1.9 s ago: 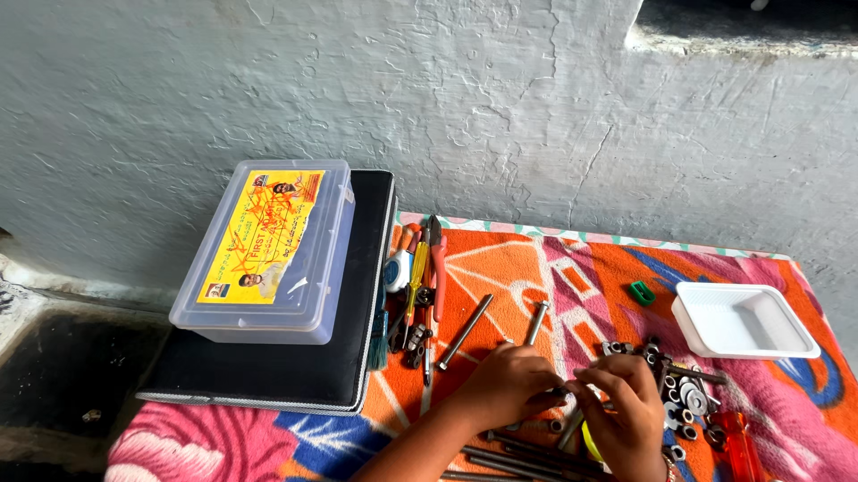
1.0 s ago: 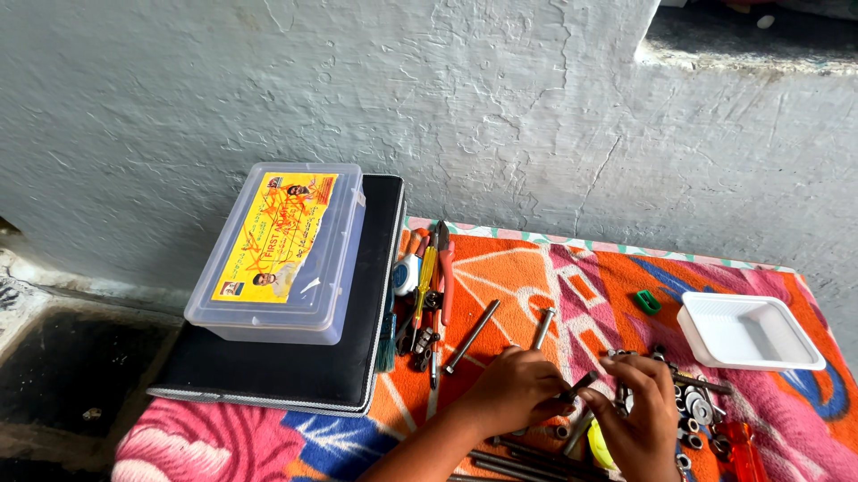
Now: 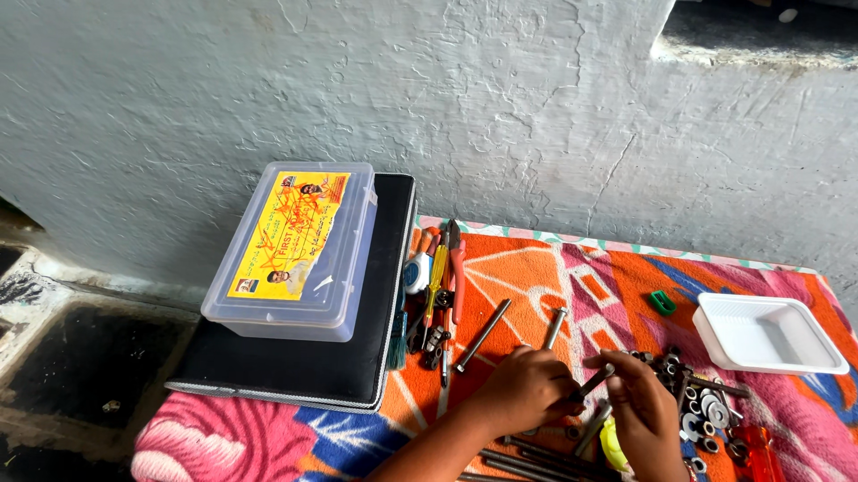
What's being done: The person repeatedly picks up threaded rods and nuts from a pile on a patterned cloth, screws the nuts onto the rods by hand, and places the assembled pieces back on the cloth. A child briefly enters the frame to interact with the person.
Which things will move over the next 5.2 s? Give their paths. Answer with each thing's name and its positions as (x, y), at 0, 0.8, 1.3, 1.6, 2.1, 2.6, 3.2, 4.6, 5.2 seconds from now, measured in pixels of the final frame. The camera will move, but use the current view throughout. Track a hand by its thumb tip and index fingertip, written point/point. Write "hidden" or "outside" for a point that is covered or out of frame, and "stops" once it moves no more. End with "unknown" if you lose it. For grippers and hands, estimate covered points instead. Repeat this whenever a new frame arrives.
long dark threaded bolt: (593, 383) (594, 377) (600, 377) (596, 369) (592, 362) (587, 350) (603, 368) (607, 360) (594, 358)
left hand: (582, 411)/(569, 399) (581, 413)/(562, 396) (577, 410)/(565, 393) (573, 405)/(559, 390) (572, 394)/(563, 385) (571, 394)/(556, 387) (580, 393)/(560, 386) (565, 369)/(555, 347) (546, 359)/(545, 338)
right hand: (605, 377)/(599, 358) (579, 388)/(605, 345) (591, 376)/(607, 347) (605, 366)/(611, 335) (596, 371)/(603, 347) (580, 379)/(599, 341) (579, 383)/(596, 351) (612, 363)/(641, 341) (623, 353)/(622, 347)

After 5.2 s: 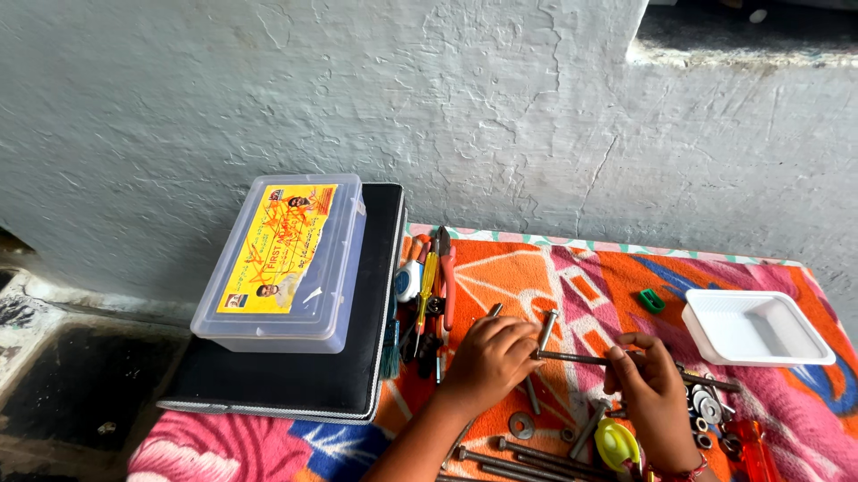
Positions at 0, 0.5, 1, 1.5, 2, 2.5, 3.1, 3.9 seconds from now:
long dark threaded bolt: (587, 359) (573, 354) (570, 353) (563, 355) (565, 356) (572, 359) (569, 360) (581, 356)
right hand: (616, 353)/(614, 346) (614, 352)/(608, 344) (606, 360)/(597, 355) (587, 361)/(581, 346) (592, 362)/(591, 342) (603, 369)/(608, 360) (590, 372)/(594, 362) (606, 362)/(605, 357)

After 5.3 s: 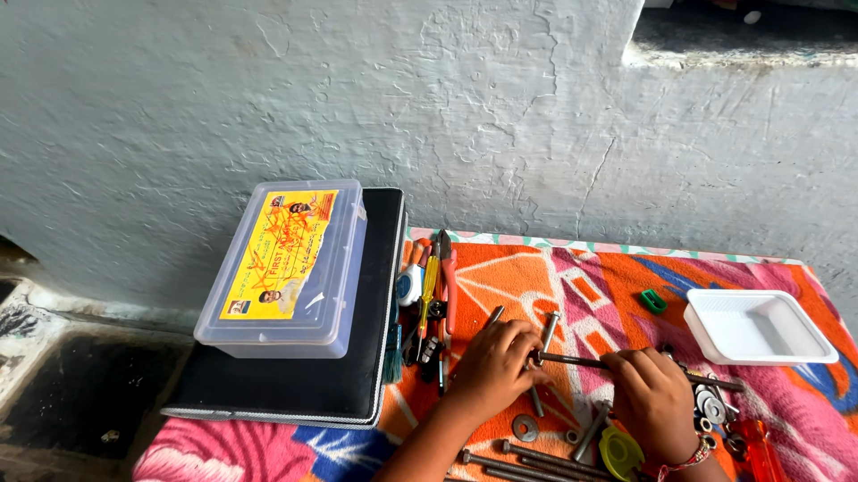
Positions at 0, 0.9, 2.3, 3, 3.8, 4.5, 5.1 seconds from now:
long dark threaded bolt: (585, 361) (573, 357) (566, 354) (566, 350) (563, 355) (559, 366) (558, 362)
left hand: (546, 379)/(533, 344) (521, 352)/(525, 345) (519, 355)/(520, 341) stops
right hand: (608, 369)/(606, 359) (599, 356)/(592, 364) (600, 358)/(593, 352) (597, 361)/(598, 348) (589, 364)/(591, 338) (580, 364)/(569, 359) (582, 363)/(575, 358)

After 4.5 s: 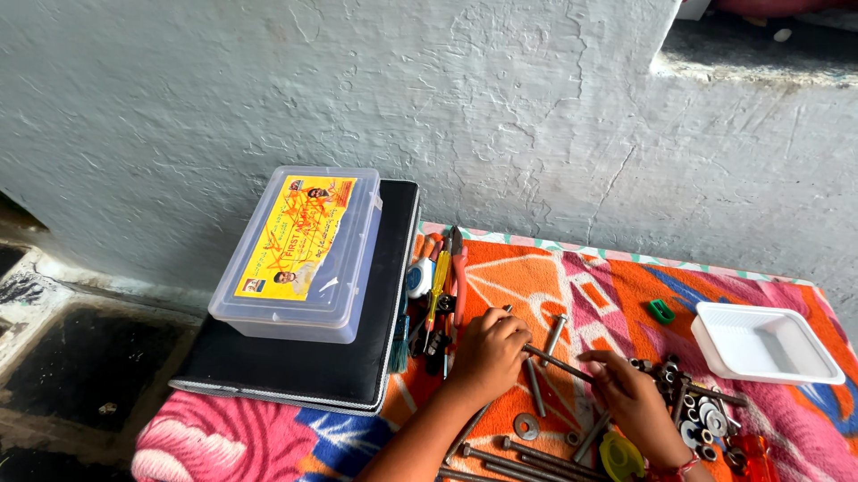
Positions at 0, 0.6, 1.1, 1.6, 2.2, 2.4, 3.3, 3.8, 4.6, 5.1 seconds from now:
long dark threaded bolt: (567, 367) (567, 362) (563, 369) (570, 365) (555, 375) (551, 373) (549, 363) (558, 364) (605, 329) (596, 329)
left hand: (523, 353)/(526, 340) (524, 350)/(524, 342) (519, 345)/(523, 341) (522, 349)/(524, 342) (517, 351)/(527, 347) (525, 345)/(535, 341) (534, 341)/(535, 317) (534, 341)/(531, 320) (542, 357)/(526, 320) (555, 378)/(527, 343)
right hand: (588, 366)/(577, 361) (591, 365)/(584, 360) (587, 368)/(575, 375) (588, 385)/(593, 366) (569, 404)/(565, 382) (573, 398)/(566, 385) (574, 381)/(554, 384) (571, 394)/(571, 366) (611, 355)/(626, 366) (615, 357)/(627, 360)

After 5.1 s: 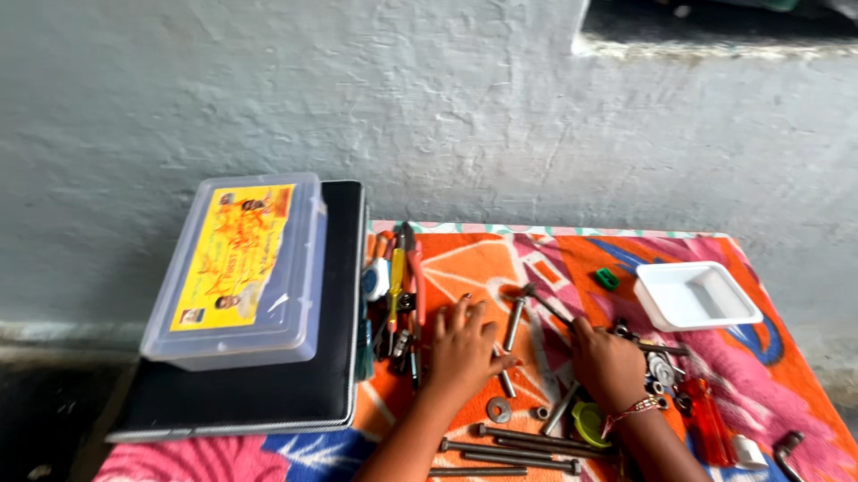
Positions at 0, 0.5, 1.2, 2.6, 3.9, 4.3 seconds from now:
long dark threaded bolt: (551, 309) (556, 314) (531, 323) (508, 333) stops
left hand: (518, 361)/(489, 332) (510, 354)/(485, 331) (501, 341)/(501, 339) stops
right hand: (570, 334)/(581, 335) (581, 340)/(584, 340) (585, 328)/(596, 316) (654, 308)/(658, 299) (588, 341)/(585, 333) (599, 347)/(592, 342)

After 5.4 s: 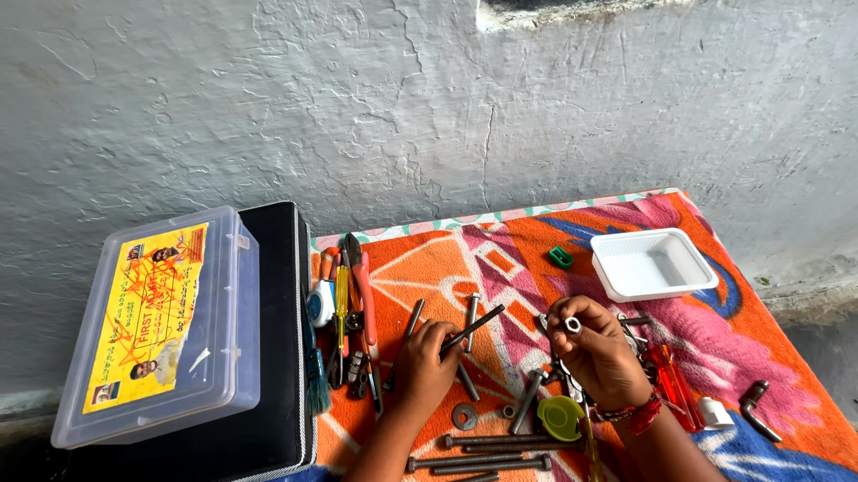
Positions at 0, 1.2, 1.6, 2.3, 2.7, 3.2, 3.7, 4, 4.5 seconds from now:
long dark threaded bolt: (473, 327) (478, 331) (493, 334) (482, 330) (492, 356) (481, 350) (479, 353) (475, 354) (472, 345)
small metal hex nut: (572, 324) (565, 301) (537, 311) hidden hidden (522, 327) (525, 330) (524, 331) (515, 331)
left hand: (459, 344)/(454, 335) (461, 347)/(457, 339) (473, 353)/(480, 342) (454, 350)/(473, 332) (454, 361)/(478, 356) (446, 352)/(466, 339) (430, 334)/(450, 333) (430, 333)/(450, 332) (429, 336)/(437, 335)
right hand: (570, 325)/(570, 317) (576, 307)/(561, 288) (542, 319)/(537, 302) (534, 328)/(527, 314) (536, 330)/(530, 315) (533, 337)/(525, 322) (538, 338)/(534, 328) (534, 341)/(531, 327) (518, 339)/(516, 326)

